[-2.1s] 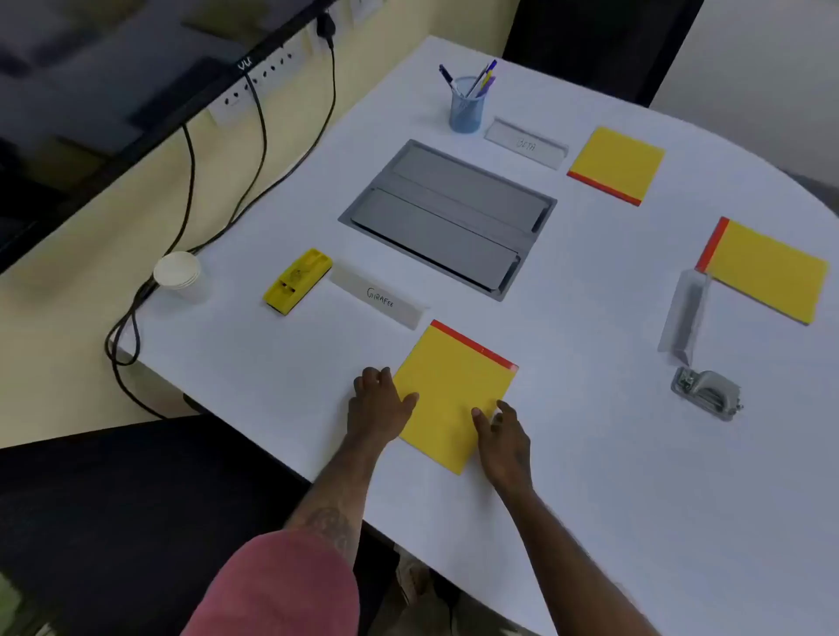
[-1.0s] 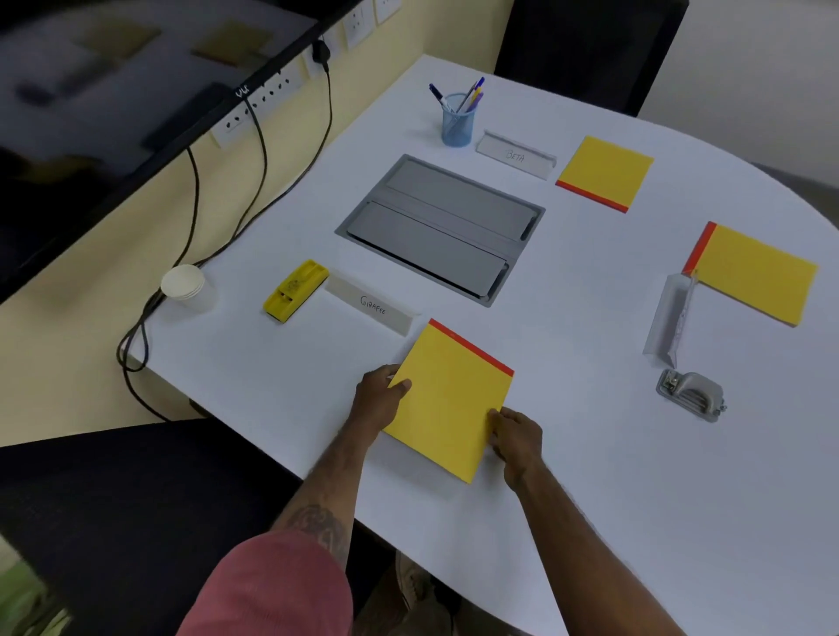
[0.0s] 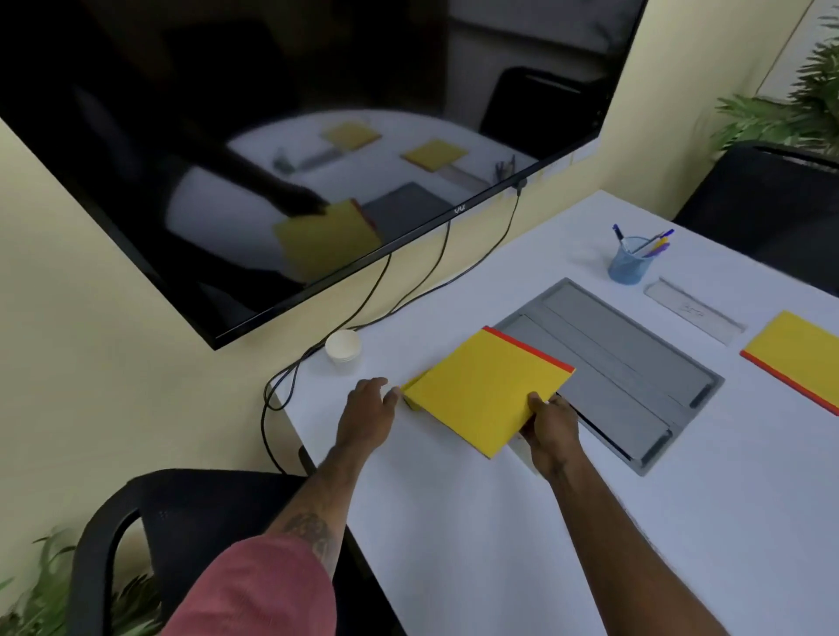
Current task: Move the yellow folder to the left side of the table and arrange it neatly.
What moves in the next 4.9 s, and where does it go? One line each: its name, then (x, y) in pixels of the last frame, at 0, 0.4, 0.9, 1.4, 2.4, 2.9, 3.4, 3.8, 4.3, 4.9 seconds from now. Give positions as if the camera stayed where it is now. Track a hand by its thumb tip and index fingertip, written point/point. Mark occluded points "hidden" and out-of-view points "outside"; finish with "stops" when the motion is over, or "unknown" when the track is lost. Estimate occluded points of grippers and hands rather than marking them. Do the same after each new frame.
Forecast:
yellow folder with red strip: (488, 388) (448, 337) (429, 327) (419, 328) stops
yellow whiteboard eraser: (433, 384) (433, 384) (433, 384) (433, 384) (433, 358) (468, 298) stops
left hand: (394, 386)/(387, 381) (385, 399)/(373, 381) (386, 404)/(371, 386) (386, 403)/(371, 384) (393, 394)/(377, 382) (418, 372)/(395, 355) (419, 372)/(396, 354) (418, 372)/(396, 353) (431, 365)/(408, 338) (561, 429)/(527, 360)
right hand: (534, 397)/(528, 388) (475, 341)/(471, 336) (456, 337)/(450, 332) (448, 339)/(450, 339) (448, 362)/(432, 336) (470, 308)/(481, 292) (461, 303)/(476, 285) (463, 299)/(483, 279) (504, 339)/(523, 320) (638, 433)/(656, 385)

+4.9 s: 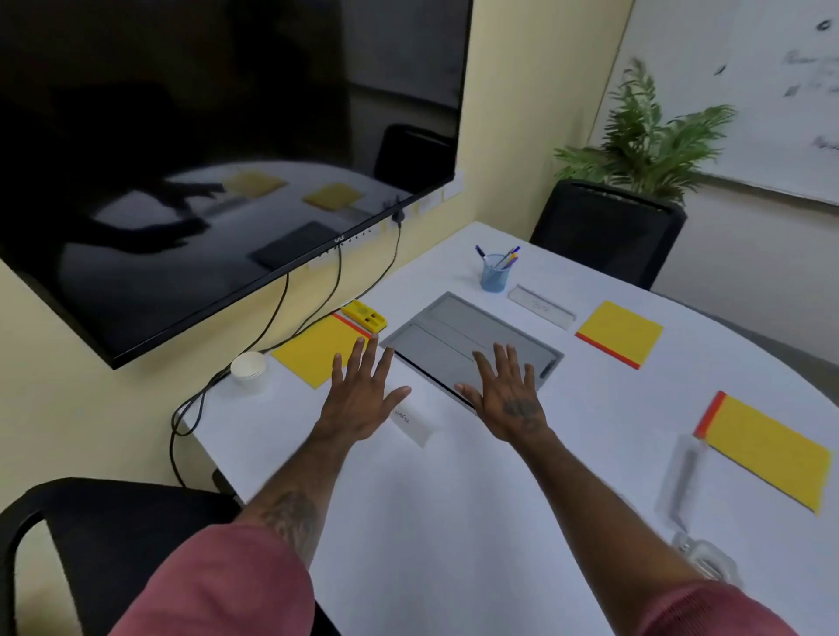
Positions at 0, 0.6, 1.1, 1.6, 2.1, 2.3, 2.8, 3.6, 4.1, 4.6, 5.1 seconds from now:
grey metal hole punch: (708, 560) (708, 560) (708, 560) (708, 560) (713, 566) (710, 574) (701, 550) (452, 472) (385, 414) (383, 357) (388, 319)
left hand: (405, 386)/(386, 344) (499, 465)/(486, 399) (685, 539)/(671, 465) (754, 578)/(737, 527) (710, 574)/(685, 538) (708, 576)/(686, 551) (686, 542)/(672, 515) (439, 453)/(440, 429) (373, 400)/(374, 380) (361, 349)/(355, 337) (347, 379)/(335, 366)
right hand: (460, 382)/(479, 351) (551, 485)/(584, 444) (782, 593)/(784, 539) (790, 605)/(812, 584) (743, 574)/(737, 571) (739, 575)/(740, 585) (732, 552)/(743, 565) (469, 468)/(472, 464) (400, 407)/(401, 407) (399, 353)/(395, 355) (403, 316)/(400, 319)

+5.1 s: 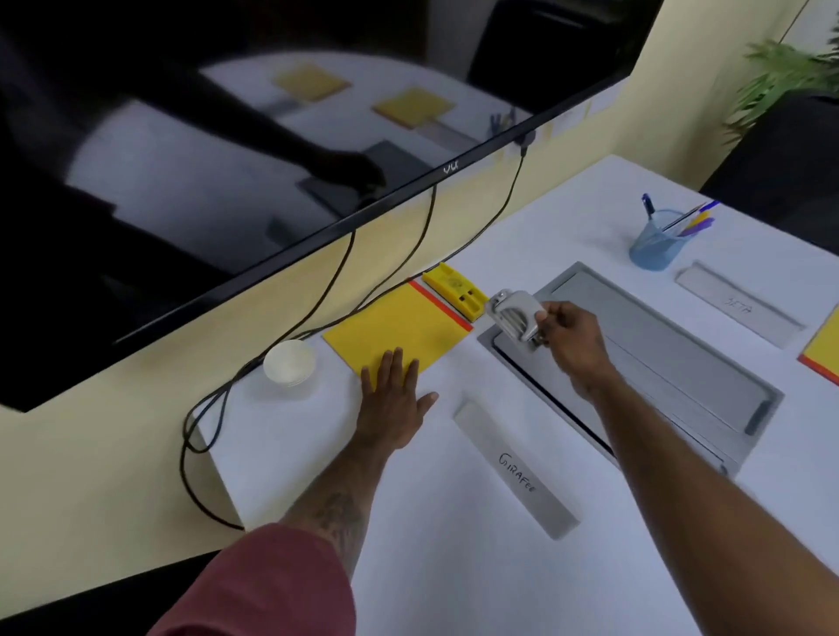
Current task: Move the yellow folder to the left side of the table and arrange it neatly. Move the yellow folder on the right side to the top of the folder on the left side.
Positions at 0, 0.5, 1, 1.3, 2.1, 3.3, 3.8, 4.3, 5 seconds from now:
grey metal hole punch: (518, 317) (496, 269) (478, 272) stops
left hand: (434, 395)/(413, 367) (431, 391)/(414, 361) (430, 392)/(412, 362) (430, 392)/(412, 362) (444, 395)/(420, 365) outside unknown
right hand: (539, 311)/(532, 316) (513, 262)/(508, 265) (494, 264)/(490, 268) (497, 267)/(494, 269) (566, 354)/(580, 332) outside unknown

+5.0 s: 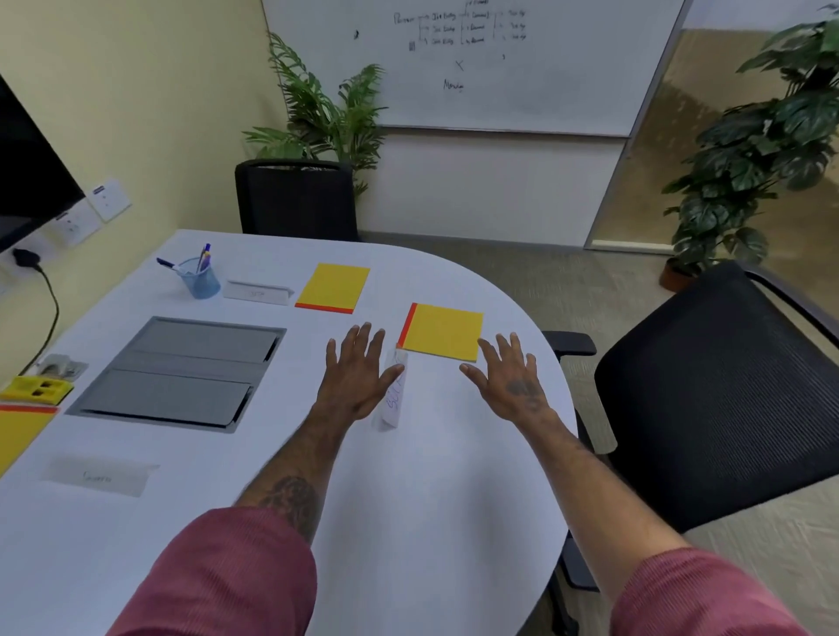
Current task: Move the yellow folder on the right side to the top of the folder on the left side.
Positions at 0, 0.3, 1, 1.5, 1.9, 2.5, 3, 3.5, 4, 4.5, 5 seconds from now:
yellow folder with red strip: (442, 332) (442, 332) (442, 332) (444, 329) (448, 312) (401, 332) (336, 344) (276, 381) (46, 481) outside outside
left hand: (397, 361)/(377, 328) (401, 343)/(382, 317) (419, 322)/(401, 313) (418, 319)/(404, 329) (423, 303)/(423, 300) (368, 285)/(371, 288) (268, 300)/(254, 295) (213, 397)/(214, 384) outside outside outside
right hand: (468, 364)/(485, 340) (463, 349)/(478, 330) (460, 340)/(471, 333) (459, 342)/(470, 341) (463, 333)/(477, 328) (425, 297)/(425, 304) (375, 303)/(373, 315) (326, 334)/(320, 344) (123, 402)/(121, 411) outside outside

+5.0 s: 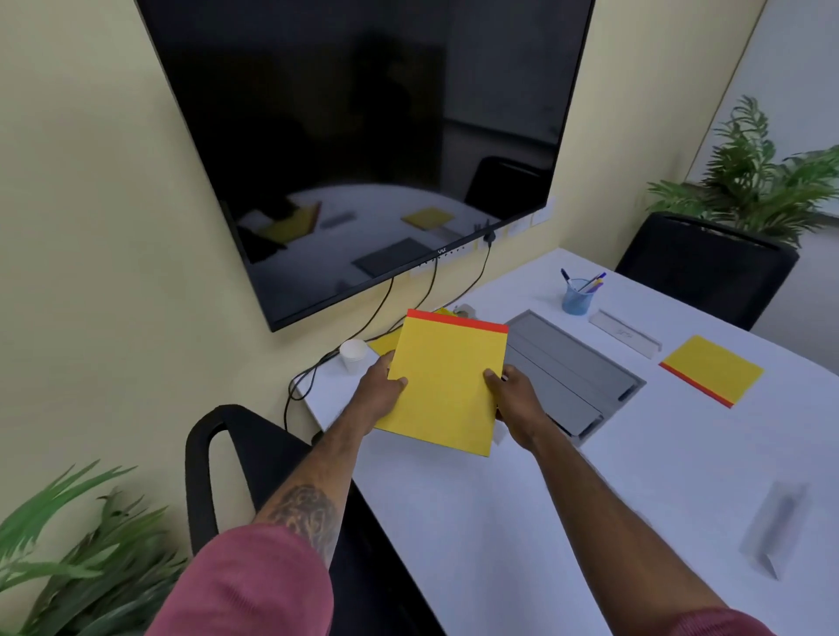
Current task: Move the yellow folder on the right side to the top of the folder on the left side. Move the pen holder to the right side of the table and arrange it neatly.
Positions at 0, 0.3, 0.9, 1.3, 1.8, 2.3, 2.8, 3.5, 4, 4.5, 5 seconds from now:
yellow folder with red strip: (444, 382) (433, 372) (443, 349) (424, 350) (413, 340) (409, 340) (415, 345) stops
left hand: (406, 377)/(400, 350) (400, 366)/(392, 344) (388, 384)/(383, 369) (393, 396)/(381, 380) (392, 398)/(379, 380) (392, 397)/(379, 380) (395, 393)/(382, 378) (465, 358)/(446, 331) (522, 381)/(509, 338) (590, 441)/(589, 382) outside
right hand: (489, 369)/(484, 368) (474, 359)/(470, 357) (468, 343)/(467, 351) (446, 348)/(445, 350) (432, 351)/(427, 344) (426, 351)/(425, 349) (432, 345)/(439, 339) (494, 361)/(513, 344) (570, 390)/(599, 370) (648, 469)/(709, 451) outside

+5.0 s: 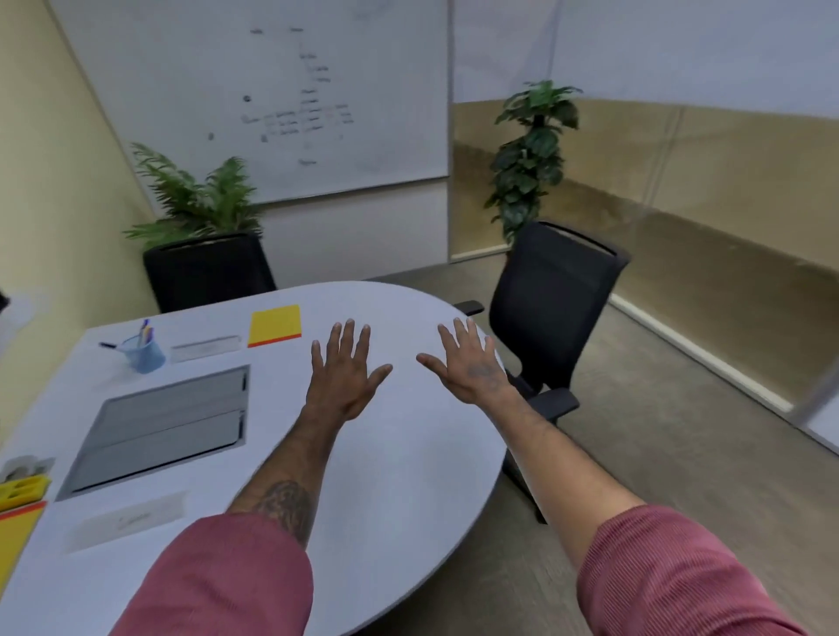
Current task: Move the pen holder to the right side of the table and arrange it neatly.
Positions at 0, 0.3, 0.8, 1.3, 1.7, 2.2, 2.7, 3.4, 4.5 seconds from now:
left hand: (386, 362)/(362, 324) (514, 345)/(487, 308) (649, 326)/(624, 290) (697, 287)/(679, 256) (706, 262)/(693, 234) (744, 240)/(725, 218) (730, 223)/(711, 204) (672, 193)/(655, 179) (602, 172)/(583, 164)
right hand: (422, 355)/(445, 325) (547, 341)/(566, 315) (705, 333)/(727, 311) (750, 298)/(780, 286) (756, 271)/(785, 263) (785, 251)/(803, 241) (769, 225)/(778, 216) (701, 191)/(709, 184) (617, 169)/(613, 164)

